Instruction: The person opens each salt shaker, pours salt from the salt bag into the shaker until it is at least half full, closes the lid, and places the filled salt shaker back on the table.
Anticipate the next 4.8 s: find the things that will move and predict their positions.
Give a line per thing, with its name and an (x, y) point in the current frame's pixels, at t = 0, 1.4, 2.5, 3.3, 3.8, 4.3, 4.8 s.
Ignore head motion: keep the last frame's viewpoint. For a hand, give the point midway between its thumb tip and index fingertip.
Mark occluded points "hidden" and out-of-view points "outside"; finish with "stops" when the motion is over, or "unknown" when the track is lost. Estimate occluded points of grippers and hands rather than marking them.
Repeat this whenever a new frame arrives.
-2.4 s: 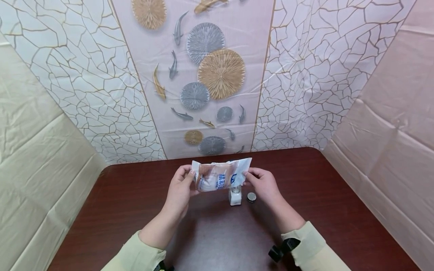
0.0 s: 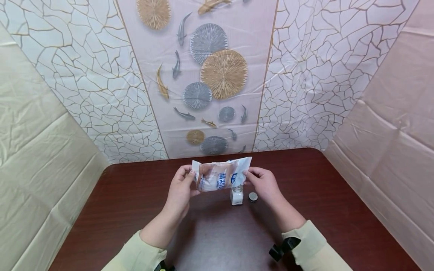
white plastic salt bag: (220, 175) (217, 176) (215, 178) (213, 179) (211, 179) stops
left hand: (200, 169) (196, 171) (194, 175) (191, 178) (191, 180) (189, 181) (189, 183)
right hand: (247, 172) (246, 171) (244, 170) (242, 170) (240, 169) (237, 169) (234, 169)

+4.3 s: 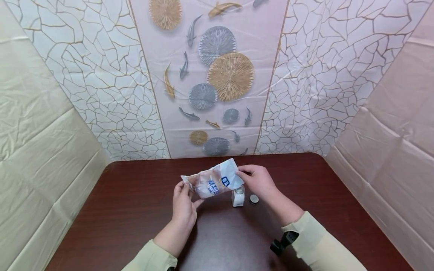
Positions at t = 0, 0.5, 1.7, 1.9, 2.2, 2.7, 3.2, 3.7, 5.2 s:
white plastic salt bag: (213, 180) (212, 181) (204, 182) (201, 184) (198, 184) stops
left hand: (192, 181) (192, 183) (190, 191) (187, 191) (188, 186) (192, 183) (191, 183) (188, 182) (212, 199)
right hand: (240, 171) (237, 171) (213, 167) (208, 168) (202, 168) (198, 169) (202, 167) (212, 165) (265, 201)

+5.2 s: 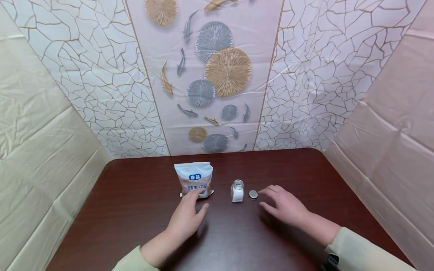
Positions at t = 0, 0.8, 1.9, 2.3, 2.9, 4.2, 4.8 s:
round metal shaker lid: (253, 194) (253, 194) (252, 194) (251, 182) (244, 180) (238, 184) (237, 183)
left hand: (211, 195) (236, 187) (244, 189) stops
right hand: (263, 197) (256, 194) (254, 192) (253, 180) (246, 179) (240, 183) (240, 184)

